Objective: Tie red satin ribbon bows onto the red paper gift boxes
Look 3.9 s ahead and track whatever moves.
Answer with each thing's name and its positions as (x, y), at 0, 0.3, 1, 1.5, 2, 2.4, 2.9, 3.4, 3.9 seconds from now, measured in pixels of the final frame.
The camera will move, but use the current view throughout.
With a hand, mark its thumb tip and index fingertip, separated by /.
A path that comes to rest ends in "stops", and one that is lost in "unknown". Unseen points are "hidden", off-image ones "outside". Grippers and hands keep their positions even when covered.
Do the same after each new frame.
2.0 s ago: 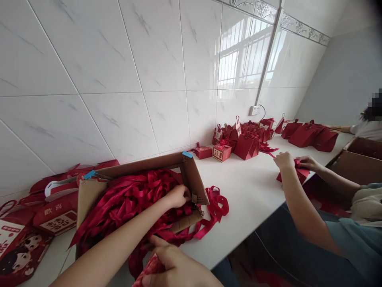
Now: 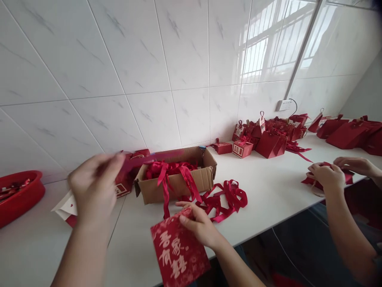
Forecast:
cardboard box of red ribbons: (176, 175) (175, 169) (178, 159) stops
red gift box with gold characters: (179, 249) (179, 192) (208, 233) (204, 227) (202, 220) (201, 220) (201, 217) (201, 217) (203, 220)
dark red handle strap: (152, 158) (159, 182) (171, 220) (171, 220) (172, 218) (165, 228) (179, 266) (213, 239) (220, 238)
right hand: (180, 218)/(177, 209) (181, 176)/(181, 173) (220, 216)/(219, 215) (214, 217)/(214, 214) (211, 212)/(211, 207) (209, 210)/(211, 209) (194, 262)/(190, 247) (212, 239)/(211, 234) (222, 226)/(222, 224)

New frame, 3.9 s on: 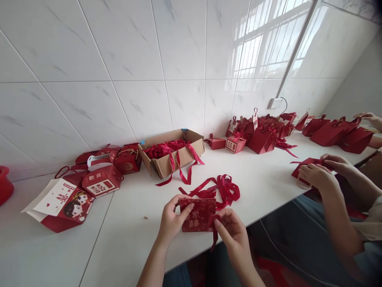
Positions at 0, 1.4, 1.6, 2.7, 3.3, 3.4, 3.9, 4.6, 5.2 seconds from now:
dark red handle strap: (215, 232) hidden hidden hidden hidden hidden hidden (196, 249) (193, 266)
small brass fastener: (146, 218) (178, 248) (188, 258) (190, 254) (187, 252) (187, 252) (181, 243) (197, 254) hidden
left hand: (192, 202)/(190, 198) (176, 250)/(175, 240) (187, 264)/(189, 248) (189, 257)/(191, 257) (185, 253)/(186, 251) (186, 253)/(187, 250) (182, 247)/(180, 246) (194, 258)/(197, 257) (194, 268)/(184, 269)
right hand: (217, 221)/(217, 218) (191, 254)/(194, 261) (188, 259)/(190, 268) (192, 254)/(189, 260) (188, 254)/(185, 260) (189, 253)/(185, 260) (201, 246)/(189, 245) (200, 250)/(198, 245) (196, 278)/(194, 266)

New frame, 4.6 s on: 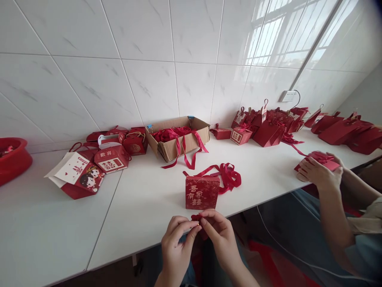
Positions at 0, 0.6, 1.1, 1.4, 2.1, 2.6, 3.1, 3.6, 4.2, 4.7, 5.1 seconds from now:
red gift box with gold characters: (202, 193) (202, 193) (202, 193) (201, 190) (205, 203) (207, 202) (210, 201) (211, 207) (201, 221) (205, 215) (203, 216)
dark red handle strap: (198, 220) (195, 233) (204, 227) (220, 207) (202, 196) (210, 200) (213, 203) (203, 209) (191, 218) (200, 227) (198, 227)
left hand: (196, 226)/(199, 226) (196, 233)/(186, 235) (189, 211)/(181, 202) (195, 181)/(188, 165) (204, 196)/(205, 194) (205, 206)/(193, 187) (201, 207)/(189, 200) (194, 211)/(193, 211) (189, 204)/(187, 205) (202, 222)/(208, 218) (202, 222)/(207, 220)
right hand: (202, 220)/(200, 216) (197, 241)/(196, 232) (204, 232)/(205, 226) (219, 210)/(219, 207) (210, 196)/(208, 195) (215, 197)/(222, 198) (222, 199)/(228, 202) (223, 203)/(229, 204) (211, 233)/(221, 232) (211, 228)/(220, 228) (210, 230)/(219, 232)

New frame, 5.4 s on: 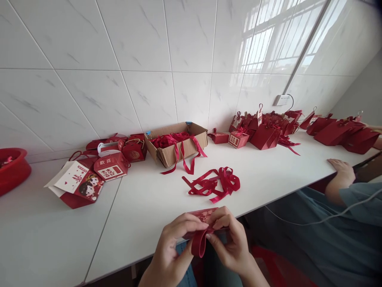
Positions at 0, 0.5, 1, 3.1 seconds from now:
red gift box with gold characters: (201, 221) (200, 222) (205, 215) (247, 144)
left hand: (197, 240)/(205, 228) (199, 244)/(202, 225) (199, 239)/(206, 238) (178, 216)/(176, 207)
right hand: (209, 233)/(216, 234) (211, 239)/(219, 246) (213, 239)/(220, 245) (243, 159)/(252, 154)

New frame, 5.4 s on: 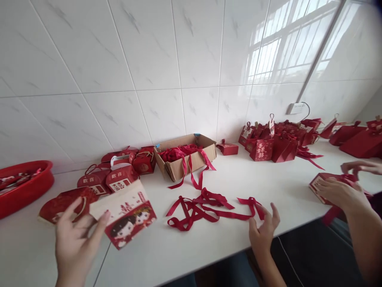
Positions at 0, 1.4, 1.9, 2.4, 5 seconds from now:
cardboard box of red ribbons: (185, 156) (178, 178) (168, 205) hidden (174, 211)
red and white cartoon couple gift box: (125, 215) (258, 176) (252, 179) stops
left hand: (113, 212)/(80, 200) (167, 199)/(168, 200) (140, 270)/(151, 262) unknown
right hand: (251, 217)/(253, 205) (266, 171)/(267, 173) (250, 181)/(254, 169) (203, 214)/(198, 207) (181, 197)/(182, 197)

